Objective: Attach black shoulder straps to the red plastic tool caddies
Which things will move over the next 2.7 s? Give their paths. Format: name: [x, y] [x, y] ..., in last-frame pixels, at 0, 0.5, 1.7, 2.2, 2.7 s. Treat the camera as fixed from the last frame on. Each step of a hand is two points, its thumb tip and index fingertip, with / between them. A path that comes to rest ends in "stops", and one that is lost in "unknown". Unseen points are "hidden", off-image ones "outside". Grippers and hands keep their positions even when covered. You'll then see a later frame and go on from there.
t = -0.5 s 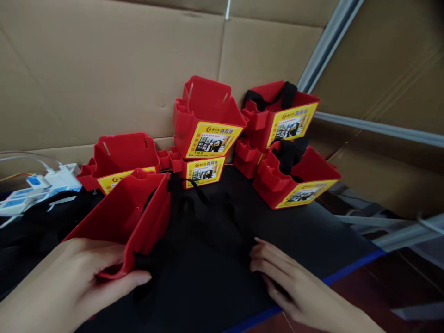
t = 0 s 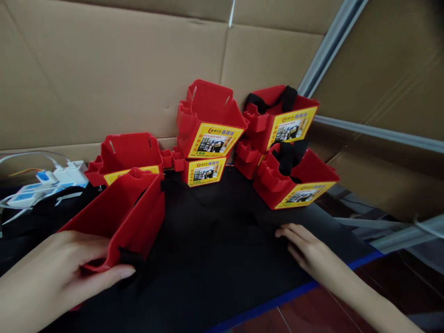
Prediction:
red plastic tool caddy: hidden [109, 228] [142, 234] [141, 235] [144, 233]
black shoulder strap: [239, 236] [183, 238] [173, 219] [167, 216] [160, 207]
right hand: [289, 239]/[275, 234] [180, 198]/[179, 181] [172, 194]/[159, 182] [174, 192]/[157, 177] [175, 191]/[157, 173]

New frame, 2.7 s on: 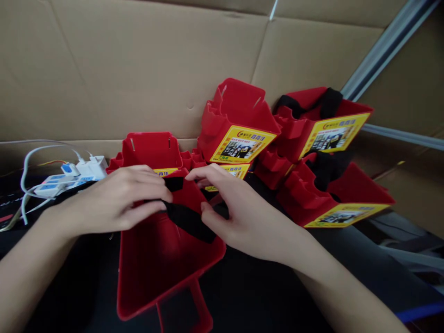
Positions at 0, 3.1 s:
black shoulder strap: [184, 217] [158, 194]
left hand: [164, 204]/[171, 207] [126, 189]/[127, 176]

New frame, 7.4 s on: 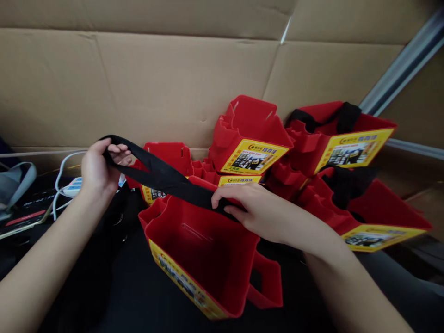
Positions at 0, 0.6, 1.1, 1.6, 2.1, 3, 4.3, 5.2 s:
red plastic tool caddy: [203, 248] [203, 240] [202, 246] [201, 246] [205, 228] [205, 229] [212, 234] [206, 242]
black shoulder strap: hidden [166, 174] [171, 184] [160, 183] [118, 166] hidden [190, 194] [186, 209]
right hand: [231, 204]/[215, 208] [233, 202]/[219, 204] [229, 204]/[214, 208] [230, 205]/[215, 206] [234, 197]/[218, 195] [235, 198]/[210, 187] [218, 188]/[211, 186] [214, 187]/[202, 183]

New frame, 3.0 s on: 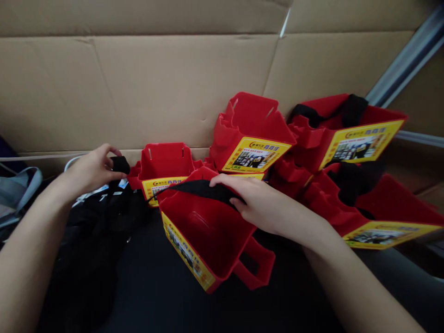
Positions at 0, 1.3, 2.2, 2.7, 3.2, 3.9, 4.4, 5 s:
red plastic tool caddy: [207, 229] [212, 236] [208, 243] [207, 242] [207, 244] [205, 243] [212, 238] [206, 240]
black shoulder strap: hidden [190, 195] [187, 210] [189, 210] [188, 211] [192, 211] [206, 207] [188, 214]
right hand: [236, 198]/[211, 187] [218, 188]/[211, 187] [215, 187]/[203, 183] [214, 191]/[201, 189] [214, 192]/[200, 190] [215, 181]/[212, 182] [226, 189]/[218, 179] [226, 191]/[216, 176]

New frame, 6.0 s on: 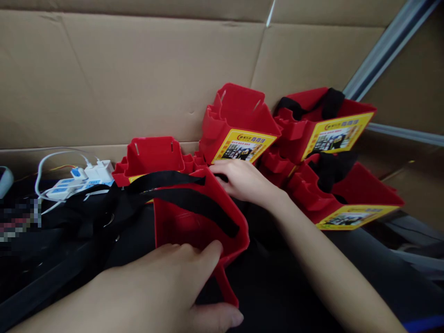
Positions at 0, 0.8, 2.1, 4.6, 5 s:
red plastic tool caddy: [198, 233] [198, 235] [199, 236] [172, 273] [187, 257]
black shoulder strap: [184, 194] [208, 192] [214, 207] [229, 193] [246, 226]
left hand: [235, 309]/[217, 264] [238, 311]/[219, 273] [215, 233]/[212, 227] [176, 281]/[194, 243] [234, 218]/[232, 208]
right hand: [218, 177]/[207, 177] [231, 178]/[220, 173] [216, 183]/[204, 183] [236, 177]/[219, 178] [243, 219]/[228, 210]

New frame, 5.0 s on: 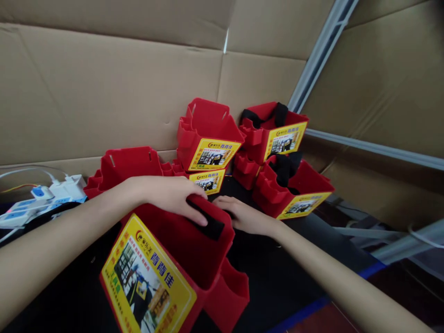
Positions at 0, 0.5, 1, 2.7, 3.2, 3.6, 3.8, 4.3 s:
red plastic tool caddy: [170, 264] [160, 265] [179, 266] [184, 259] stops
black shoulder strap: [222, 224] [236, 219] [225, 174] [197, 193] [191, 193] [182, 193] [173, 188] [161, 174]
left hand: [208, 218]/[207, 209] [178, 202]/[173, 196] [173, 212]/[162, 214] [181, 197]/[182, 190] unknown
right hand: [219, 218]/[206, 212] [255, 220]/[243, 220] [230, 153]/[211, 145] [188, 162]/[184, 168] [188, 165]/[186, 171] [185, 172]/[186, 180] [181, 167]/[178, 180] [173, 173]/[162, 169]

